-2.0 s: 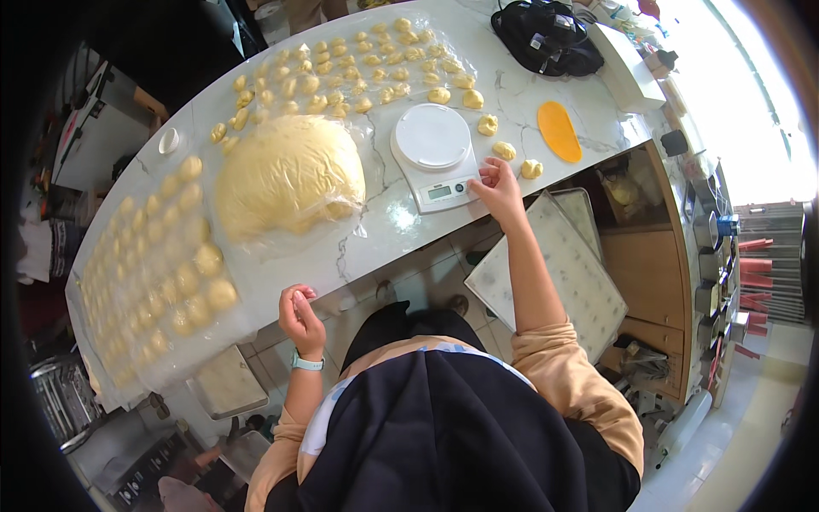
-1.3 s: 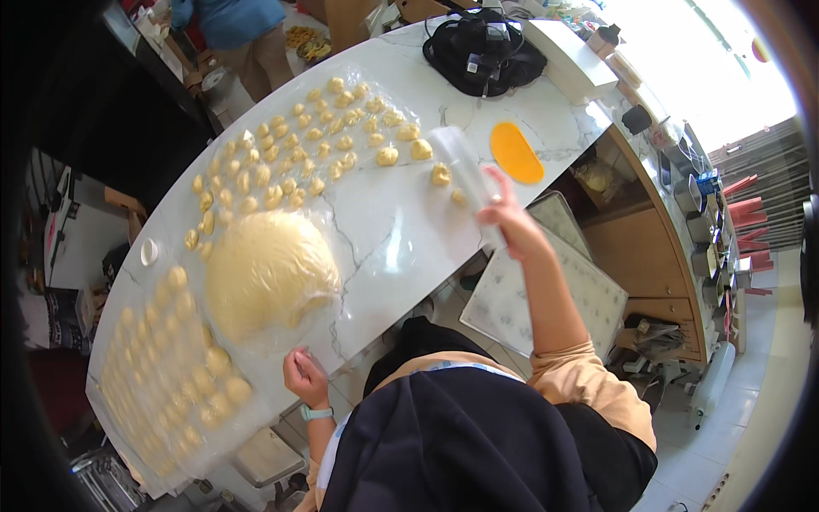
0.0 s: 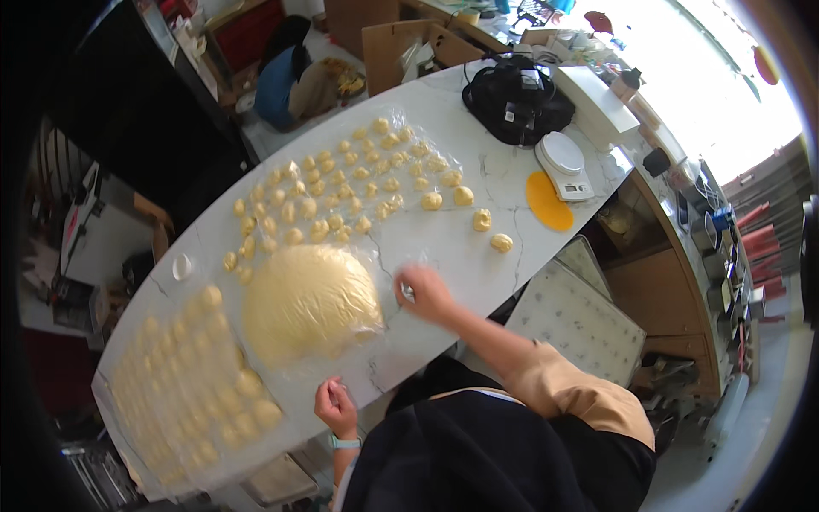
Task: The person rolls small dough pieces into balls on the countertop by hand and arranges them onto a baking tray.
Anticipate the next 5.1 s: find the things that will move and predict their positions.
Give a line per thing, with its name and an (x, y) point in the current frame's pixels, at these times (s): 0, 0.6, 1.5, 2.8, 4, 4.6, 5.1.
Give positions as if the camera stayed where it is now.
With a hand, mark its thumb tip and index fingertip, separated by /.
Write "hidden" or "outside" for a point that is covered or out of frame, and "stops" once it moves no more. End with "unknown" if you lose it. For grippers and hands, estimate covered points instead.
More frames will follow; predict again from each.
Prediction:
small dough piece: (408, 289) (444, 243) (425, 281) (509, 349) (505, 354) stops
small dough piece: (502, 242) (502, 242) (502, 242) (502, 242) (459, 292) (438, 291) (540, 302)
left hand: (334, 383)/(339, 380) (362, 402)/(347, 382) (358, 404)/(341, 382) (343, 405)/(325, 382) (354, 401)/(330, 382) (355, 403)/(331, 384) (341, 409)/(321, 389)
right hand: (405, 291)/(406, 284) (438, 242)/(439, 238) (414, 285)/(413, 273) (509, 344)/(517, 333) (452, 293)/(455, 294) (429, 295)/(431, 280) (537, 305)/(535, 292)

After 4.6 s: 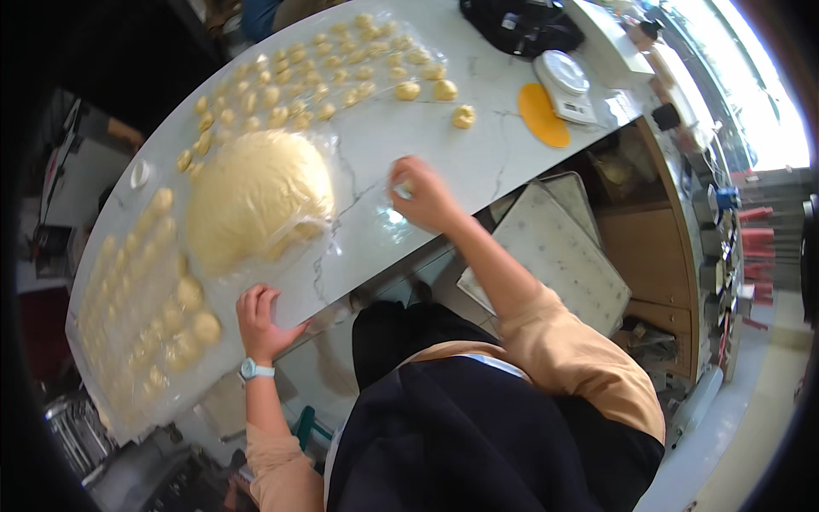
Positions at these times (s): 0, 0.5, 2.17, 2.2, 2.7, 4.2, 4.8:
small dough piece: (404, 189) (526, 224) (504, 247) stops
small dough piece: (463, 118) (463, 118) (444, 148) (436, 140) (416, 177) (521, 223) (521, 223)
small dough piece: (445, 91) (445, 91) (445, 91) (445, 91) (445, 91) (427, 192) (401, 180)
left hand: (303, 318)/(276, 294) (288, 326)/(265, 300) (307, 318)/(279, 296) (308, 316)/(280, 295) (301, 322)/(274, 302) (302, 326)/(273, 309) (308, 322)/(277, 307)
right hand: (394, 194)/(397, 175) (520, 227)/(519, 213) (422, 157)/(428, 158) (420, 146)/(426, 147) (398, 190)/(397, 179) (415, 194)/(417, 182) (391, 181)/(393, 178)

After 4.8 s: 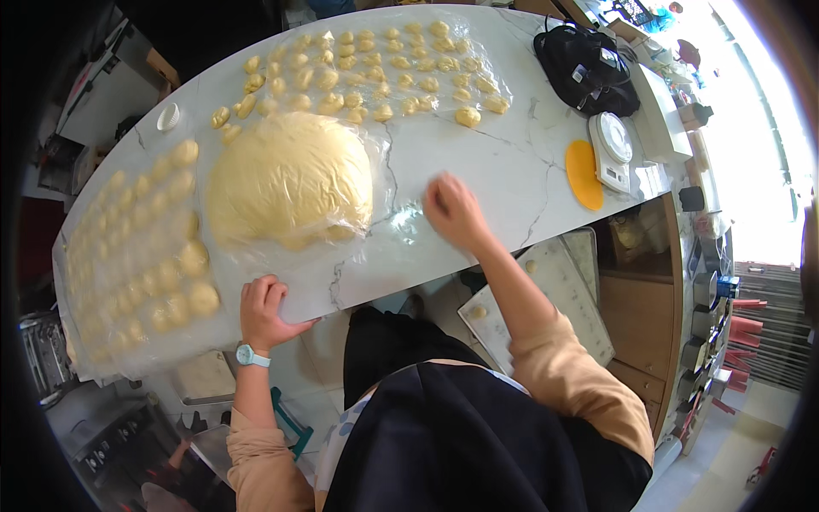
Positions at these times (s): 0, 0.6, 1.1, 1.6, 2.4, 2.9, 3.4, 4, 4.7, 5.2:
small dough piece: (440, 202) (475, 163) (470, 203) (577, 261) (553, 250) stops
small dough piece: (467, 116) (467, 116) (467, 116) (467, 116) (467, 116) (467, 171) (434, 213) (461, 198) (494, 334) (495, 334)
left hand: (310, 316)/(284, 295) (314, 319)/(292, 296) (306, 323)/(285, 302) (278, 316)/(258, 297) (295, 317)/(272, 299) (316, 319)/(291, 298) (318, 323)/(294, 303) (311, 313)/(287, 297) (284, 303)/(261, 293) (305, 313)/(277, 301)
right hand: (430, 200)/(433, 197) (466, 163)/(470, 161) (445, 208)/(454, 191) (571, 258)/(574, 250) (474, 144)/(480, 130) (453, 172)/(460, 166) (426, 213)/(431, 211) (453, 211)/(467, 177) (486, 336)/(499, 328) (487, 109)/(518, 98)

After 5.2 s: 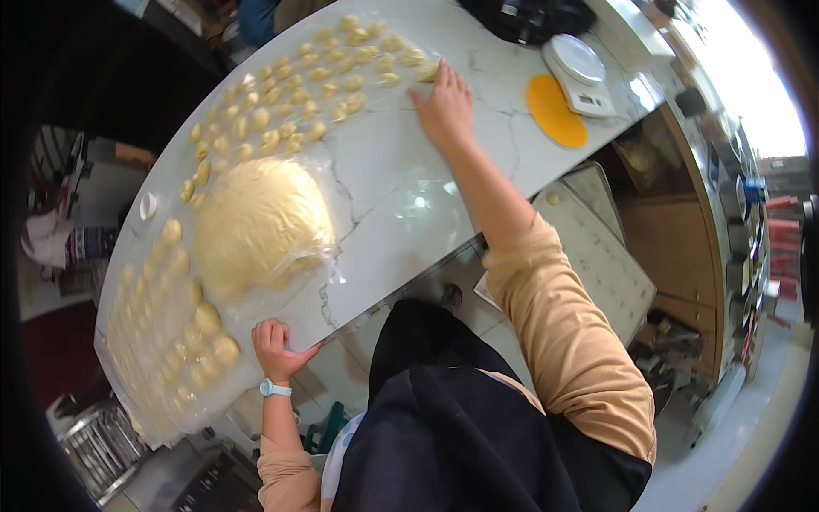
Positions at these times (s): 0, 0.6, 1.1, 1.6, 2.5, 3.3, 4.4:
small dough piece: (426, 73) (386, 204) (441, 182) (405, 148) (542, 272) (539, 269) hidden
small dough piece: hidden hidden hidden hidden (406, 55) (406, 55) (432, 145)
left hand: (316, 339)/(287, 337) (321, 340)/(289, 339) (323, 338)/(290, 338) (323, 337)/(289, 336) (299, 336)/(270, 338) (309, 340)/(277, 341) (329, 347)/(295, 345)
right hand: (416, 85)/(443, 60) (381, 206)/(386, 200) (428, 176)/(433, 173) (398, 148)/(401, 143) (535, 275)/(542, 264) (533, 271)/(542, 261) (429, 142)/(437, 125)

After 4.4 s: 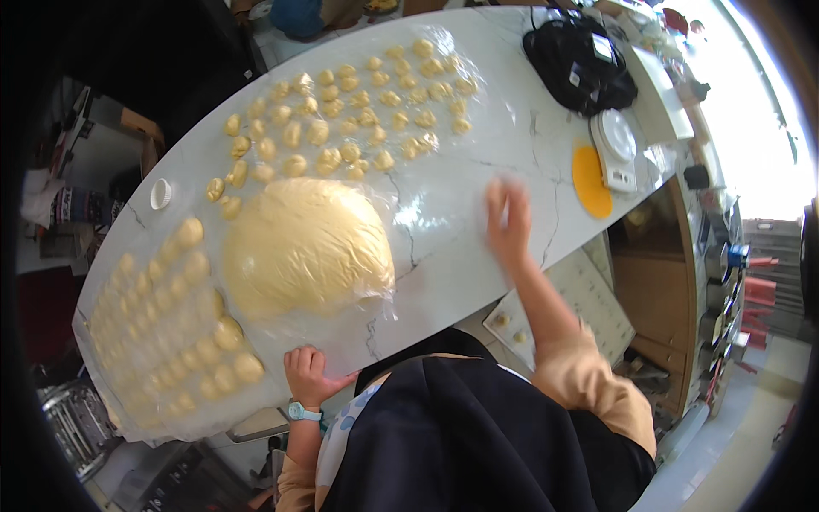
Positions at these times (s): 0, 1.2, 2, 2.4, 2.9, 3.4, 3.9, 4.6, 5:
small dough piece: (499, 202) (496, 242) (584, 268) (550, 289) (553, 287) (556, 285) stops
small dough piece: (466, 87) (466, 87) (466, 87) (466, 87) (466, 87) (498, 165) (483, 257) (473, 253) (487, 248)
left hand: (355, 368)/(322, 364) (353, 369)/(321, 362) (320, 363)/(293, 365) (315, 360)/(285, 358) (341, 362)/(310, 357) (355, 365)/(318, 365) (351, 367)/(314, 361) (344, 367)/(310, 366) (342, 365)/(310, 366)
right hand: (490, 194)/(501, 179) (480, 235)/(483, 233) (585, 272)/(586, 256) (547, 293)/(556, 284) (479, 176)/(478, 148) (485, 173)/(489, 163) (461, 242)/(465, 240) (456, 253)/(461, 250) (472, 245)/(475, 243)

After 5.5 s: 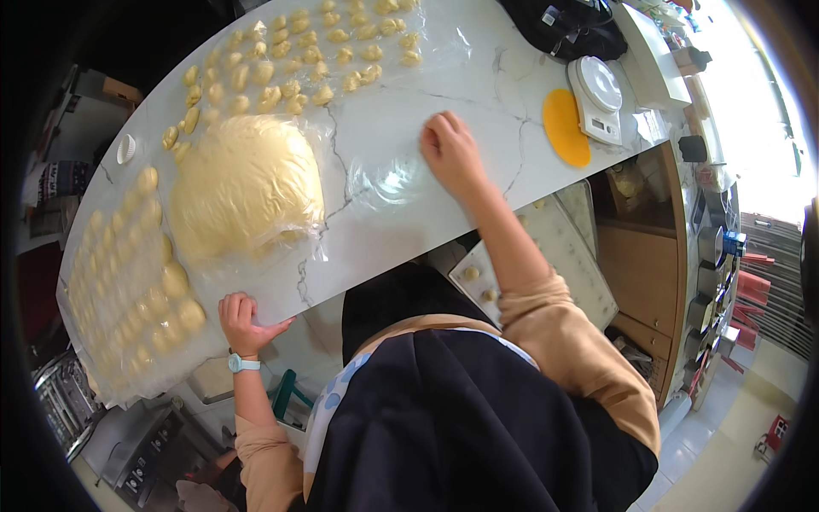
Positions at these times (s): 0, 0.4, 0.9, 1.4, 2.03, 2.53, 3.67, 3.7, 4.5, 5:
small dough piece: (435, 141) (445, 166) (552, 235) hidden hidden (556, 233) stops
small dough piece: (408, 4) (408, 4) (408, 4) (408, 4) (408, 4) (434, 184) (442, 137) (429, 133) (433, 159) (416, 155)
left hand: (289, 315)/(254, 313) (282, 308)/(246, 306) (265, 312)/(230, 310) (270, 324)/(237, 316) (294, 320)/(258, 315) (293, 314)/(255, 304) (292, 312)/(256, 309) stops
right hand: (426, 136)/(428, 133) (434, 179)/(441, 144) (550, 233)/(554, 232) (579, 195)/(590, 189) (416, 12)/outside (420, 179)/(429, 166) (429, 145)/(432, 142) (421, 138)/(424, 135) (447, 148)/(444, 117) (405, 160)/(408, 153)

